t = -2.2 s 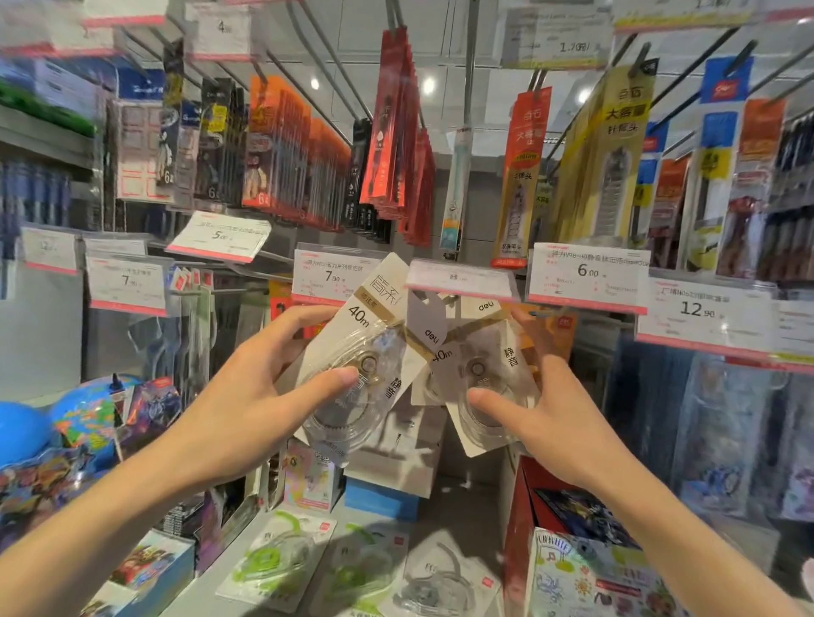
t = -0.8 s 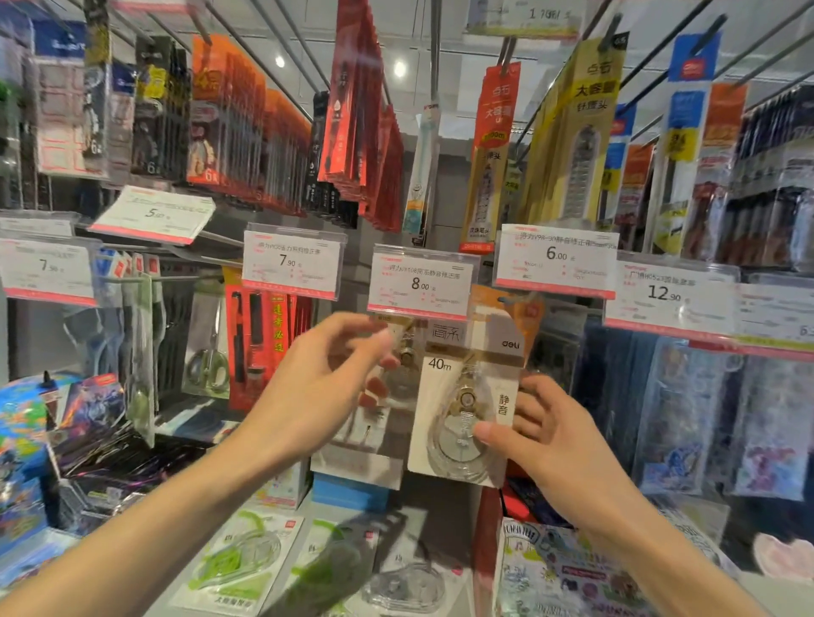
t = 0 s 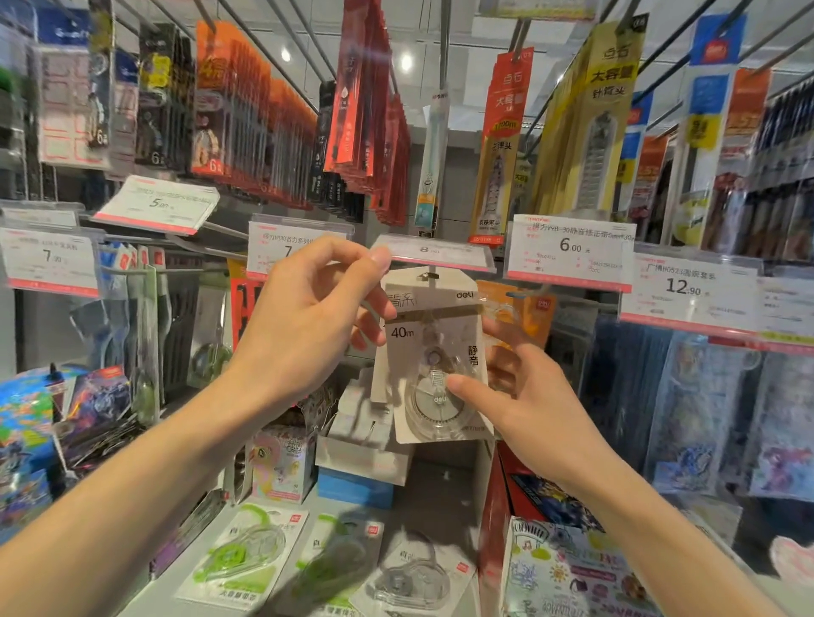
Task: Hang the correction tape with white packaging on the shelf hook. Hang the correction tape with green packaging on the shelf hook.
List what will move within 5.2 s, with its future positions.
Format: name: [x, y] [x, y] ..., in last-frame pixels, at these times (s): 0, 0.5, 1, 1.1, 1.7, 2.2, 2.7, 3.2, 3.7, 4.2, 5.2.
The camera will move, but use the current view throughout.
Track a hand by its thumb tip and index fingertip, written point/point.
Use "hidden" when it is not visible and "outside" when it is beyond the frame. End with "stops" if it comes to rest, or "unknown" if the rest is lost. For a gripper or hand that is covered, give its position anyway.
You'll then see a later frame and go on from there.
white 40m correction tape pack: [438, 356] [426, 362] [417, 354] [416, 349] [419, 347] [416, 355] [420, 335] stops
green correction tape pack: [244, 555] [244, 555] [244, 555] [244, 555] [244, 555] [244, 555] [244, 555] [244, 555] [244, 555] [251, 560] [279, 537]
8.00 price tag: [434, 253] [429, 275] stops
left hand: [382, 250]/[385, 272] [388, 357]/[383, 329] [405, 359]/[379, 293] [409, 364]/[384, 294] [416, 350]/[385, 296] [396, 356]/[390, 316] [370, 424]/[368, 414] [338, 496]/[341, 486] [236, 449]/[235, 443] [256, 545]/[274, 507] [275, 542]/[299, 475]
right hand: [448, 376]/[474, 326] [437, 373]/[454, 316] [426, 375]/[458, 315] [422, 376]/[454, 312] [423, 380]/[447, 325] [447, 383]/[457, 338] [542, 474]/[537, 457] [538, 543]/[532, 527] [347, 477]/[343, 465] [364, 559]/[363, 555] [311, 511]/[314, 501]

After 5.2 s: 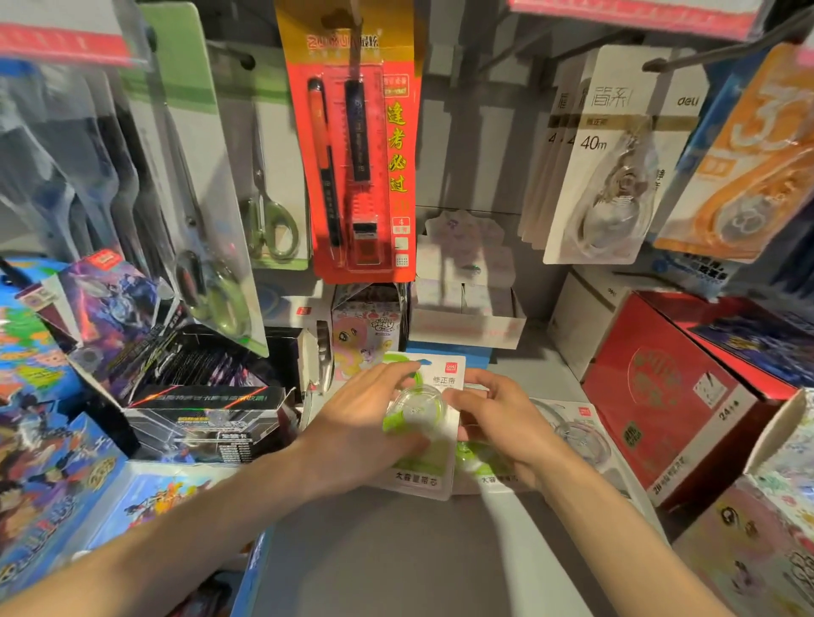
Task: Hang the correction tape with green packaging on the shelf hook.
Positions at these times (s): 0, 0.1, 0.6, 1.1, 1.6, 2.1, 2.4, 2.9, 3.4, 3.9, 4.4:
green correction tape pack: [412, 424] [421, 418] [406, 393] [382, 397] [394, 399] [392, 388] [406, 396] [427, 327] [470, 275] [457, 242] [452, 174]
green correction tape pack: [483, 461] [483, 461] [483, 461] [462, 434] [445, 413] [450, 410] [502, 410] [598, 380] [772, 308] outside [703, 233]
7.90 price tag: [636, 13] [636, 13] [636, 13] [636, 13] [636, 13] [636, 13] [636, 13] [636, 13] [636, 13] outside outside
left hand: [423, 433]/[419, 359] [436, 427]/[425, 355] [413, 390]/[394, 360] [390, 386]/[366, 361] [416, 393]/[394, 368] [421, 396]/[394, 360] [422, 399]/[402, 361] [446, 350]/[428, 284] [578, 287]/[540, 185] [631, 266]/[575, 113] [636, 217]/outside
right hand: [442, 394]/[438, 381] [456, 391]/[452, 377] [474, 386]/[477, 362] [436, 465]/[453, 401] [424, 458]/[438, 378] [463, 422]/[468, 398] [516, 423]/[521, 386] [622, 394]/[626, 323] [759, 303]/[777, 223] [785, 288]/outside [663, 239]/[708, 172]

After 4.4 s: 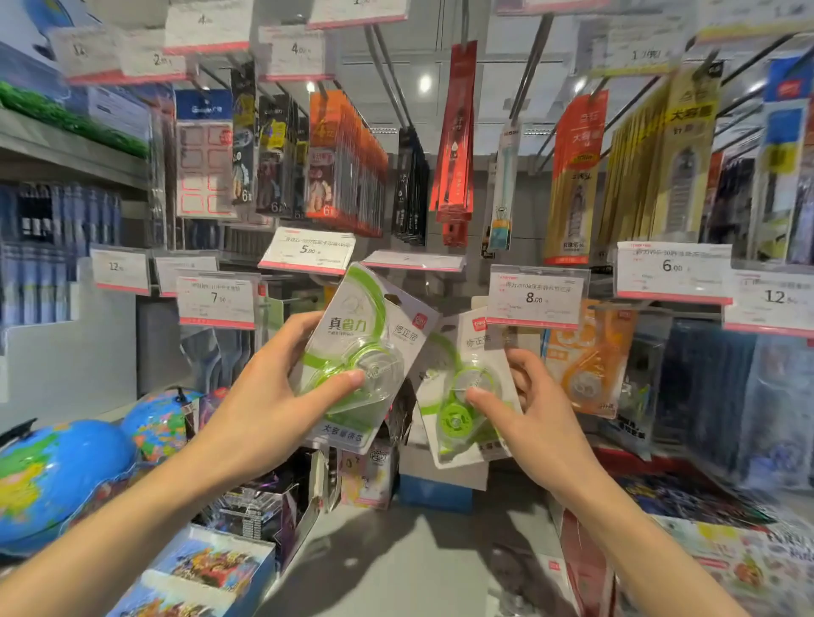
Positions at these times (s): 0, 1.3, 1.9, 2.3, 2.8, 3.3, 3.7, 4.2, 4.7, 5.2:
green correction tape pack: [362, 359] [347, 386] [420, 402] [465, 400] [441, 351] [434, 357] [421, 347] stops
green correction tape pack: [466, 388] [428, 348] [417, 348] [407, 348] hidden hidden hidden hidden hidden hidden
7.90 price tag: [415, 261] [419, 284] [419, 284] [419, 284] [416, 261] [416, 278] [417, 285] stops
left hand: [362, 377]/[349, 319] [350, 392]/[334, 346] [389, 391]/[403, 366] [382, 315]/[389, 319] [369, 257]/[380, 279] [376, 296]/[381, 303] unknown
right hand: [467, 392]/[486, 360] [447, 342]/[461, 336] [436, 410]/[453, 384] [473, 402]/[493, 367] [448, 351]/[462, 337] [442, 343]/[455, 332] [445, 360]/[469, 309] [436, 353]/[476, 310] [435, 345]/[468, 314] [484, 400]/[483, 390]

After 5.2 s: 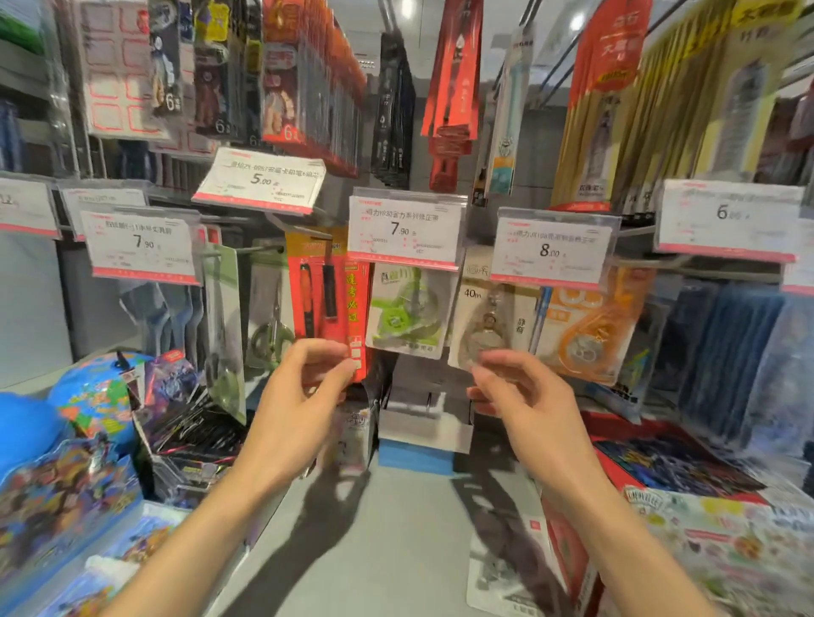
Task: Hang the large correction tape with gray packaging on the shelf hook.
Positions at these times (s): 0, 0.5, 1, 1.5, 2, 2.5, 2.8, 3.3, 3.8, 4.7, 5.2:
gray correction tape pack: [511, 562] [511, 562] [511, 562] [492, 548] [493, 532] [481, 492] [461, 469] [490, 421] [536, 373] [488, 343] [444, 314]
7.90 price tag: [406, 228] [406, 228] [406, 228] [406, 228] [406, 228] [406, 228] [406, 228] [406, 228] [406, 228] [407, 222] [403, 199]
left hand: [351, 362]/[351, 352] [373, 472]/[376, 461] [450, 502]/[459, 497] [477, 520]/[486, 504] [478, 512]/[479, 485] [460, 461]/[462, 449] [430, 429]/[432, 424] [390, 394]/[394, 387] [395, 314]/[382, 295] [376, 239]/[370, 206] [357, 207]/[347, 188]
right hand: [479, 369]/[478, 358] [489, 511]/[485, 495] [499, 549]/[503, 534] [473, 546]/[514, 536] [485, 549]/[510, 514] [491, 507]/[524, 478] [487, 502]/[510, 476] [514, 440]/[531, 401] [530, 393]/[553, 343] [490, 362]/[516, 321] [449, 316]/[476, 292]

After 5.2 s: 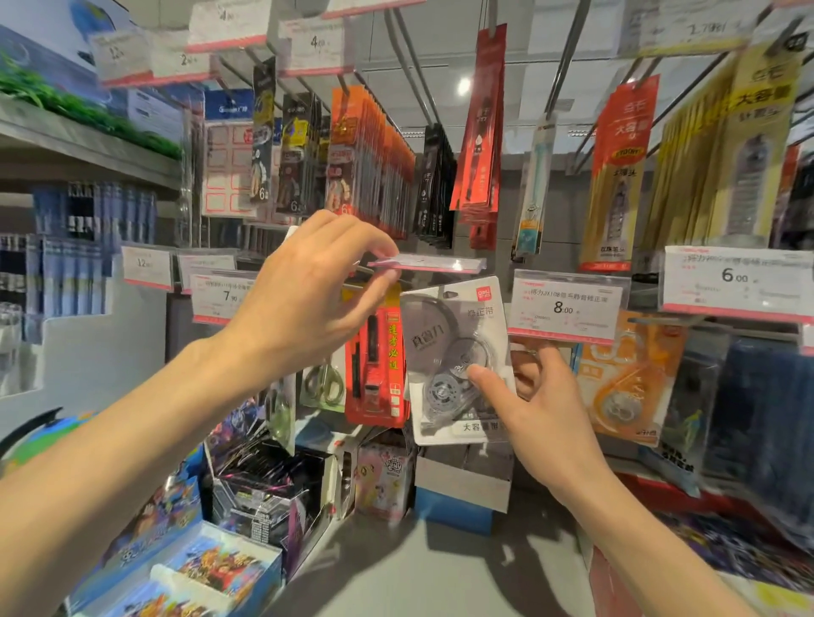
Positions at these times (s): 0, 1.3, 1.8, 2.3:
gray correction tape pack: [459, 361] [442, 354] [449, 352] [451, 359]
7.90 price tag: [429, 263] [436, 286] stops
left hand: [390, 271]/[383, 256] [426, 343]/[405, 304] [444, 346]/[407, 301] [449, 347]/[412, 306]
right hand: [470, 364]/[498, 344] [459, 368]/[488, 322] [454, 363]/[496, 320] [469, 396]/[486, 397]

